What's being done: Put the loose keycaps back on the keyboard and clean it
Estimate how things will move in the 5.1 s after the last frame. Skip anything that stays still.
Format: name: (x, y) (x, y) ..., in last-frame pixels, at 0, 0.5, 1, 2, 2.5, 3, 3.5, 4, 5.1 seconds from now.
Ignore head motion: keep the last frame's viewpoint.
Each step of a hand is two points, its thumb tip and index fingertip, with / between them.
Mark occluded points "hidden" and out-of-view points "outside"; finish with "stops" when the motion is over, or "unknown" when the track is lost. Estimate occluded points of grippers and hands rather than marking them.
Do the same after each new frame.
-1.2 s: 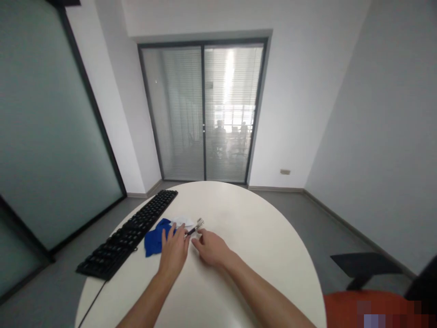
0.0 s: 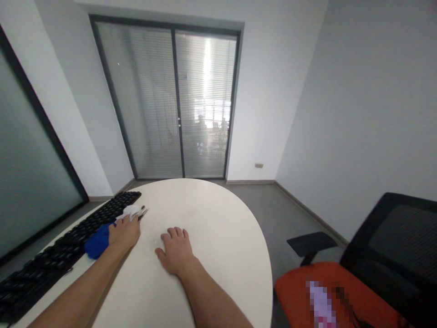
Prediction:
left hand: (137, 223)/(136, 218) (141, 223)/(140, 215) (141, 226)/(138, 216) (162, 231)/(163, 226) (167, 230)/(166, 217) stops
right hand: (155, 249)/(162, 237) (155, 249)/(162, 235) (155, 250)/(162, 234) (183, 223)/(187, 214) (184, 224)/(189, 211) stops

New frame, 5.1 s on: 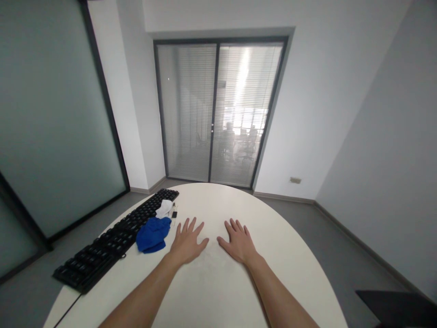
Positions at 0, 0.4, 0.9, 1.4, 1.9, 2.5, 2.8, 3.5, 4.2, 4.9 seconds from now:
white wipe: (165, 209) (165, 209) (165, 209) (165, 209) (165, 209) (165, 209) (165, 209) (163, 209) (165, 197) (214, 235)

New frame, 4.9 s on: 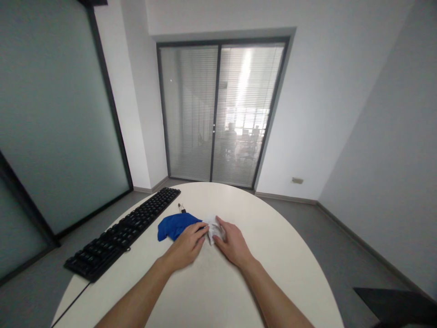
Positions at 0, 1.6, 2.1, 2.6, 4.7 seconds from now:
black keyboard: (127, 231) hidden hidden hidden (216, 258)
white wipe: (214, 231) (224, 229) (225, 228) (232, 224) (248, 217)
right hand: (216, 236)/(216, 220) (227, 228)/(228, 230) (227, 229)/(227, 230) (236, 225)/(233, 220) (253, 217)/(251, 211)

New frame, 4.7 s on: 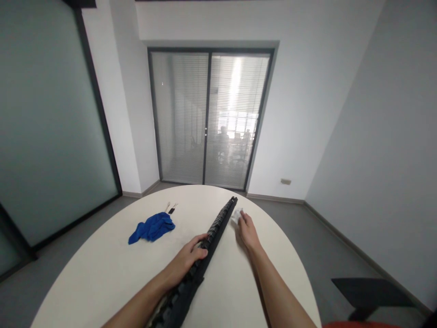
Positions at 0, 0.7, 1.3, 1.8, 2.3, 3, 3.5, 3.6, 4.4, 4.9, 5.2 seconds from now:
black keyboard: (201, 255) (193, 263) (198, 277) (190, 262) (188, 254) (188, 251) (186, 253) stops
white wipe: (236, 217) (241, 220) (246, 222) (249, 220) (248, 237) stops
left hand: (205, 250)/(209, 235) (186, 247)/(193, 262) (188, 277)/(197, 266) (178, 253)/(188, 239) (170, 243)/(180, 231) (172, 237)/(175, 232) (166, 233)/(161, 238) (167, 235)/(162, 243) (171, 237)/(169, 243) (164, 227)/(168, 239) (164, 226)/(167, 240)

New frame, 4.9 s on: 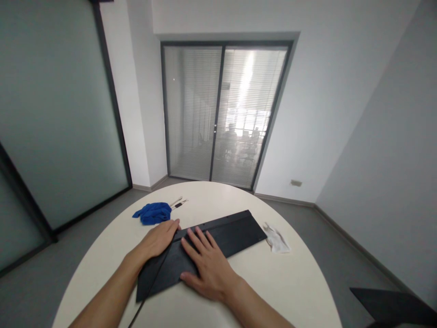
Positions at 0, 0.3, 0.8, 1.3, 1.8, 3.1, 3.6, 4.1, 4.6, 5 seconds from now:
black keyboard: (199, 251) (199, 250) (199, 249) (199, 249) (198, 249) (189, 236) (188, 239) (189, 235) (197, 234) (203, 246)
white wipe: (277, 239) (277, 239) (277, 239) (277, 239) (277, 239) (277, 239) (277, 239) (277, 239) (276, 229) (268, 228)
black keycap: hidden hidden hidden hidden hidden (242, 230) (250, 226) hidden hidden hidden
left hand: (179, 221)/(181, 234) (178, 220)/(180, 234) (179, 221)/(179, 235) (179, 222)/(179, 235) (177, 223)/(179, 235) (177, 220)/(172, 232) (177, 221)/(172, 229) (181, 219)/(177, 221) (190, 234)/(186, 229) (199, 262)/(201, 254)
right hand: (182, 277)/(183, 239) (188, 266)/(189, 234) (214, 234)/(219, 215) (231, 225)/(239, 211) (201, 248)/(205, 222) (251, 224)/(249, 222) (252, 225)/(251, 224) (273, 219)/(273, 227) (276, 235)/(275, 234) (273, 229)/(271, 230)

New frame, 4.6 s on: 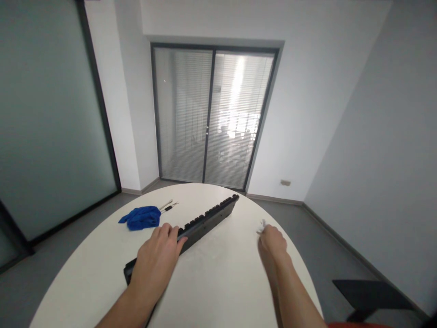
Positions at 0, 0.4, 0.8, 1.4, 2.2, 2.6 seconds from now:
black keyboard: (188, 237) (194, 249) (197, 253) (205, 257) (213, 255) (214, 257)
white wipe: (262, 227) (256, 226) (246, 242) (245, 250) (239, 261) (239, 261)
left hand: (180, 237)/(177, 232) (190, 264)/(192, 256) (197, 276)/(202, 258) (201, 271)/(202, 251) unknown
right hand: (266, 233)/(265, 233) (263, 228)/(261, 229) (246, 219)/(249, 229) (240, 221)/(245, 230) (224, 230)/(233, 236) (218, 237)/(229, 240)

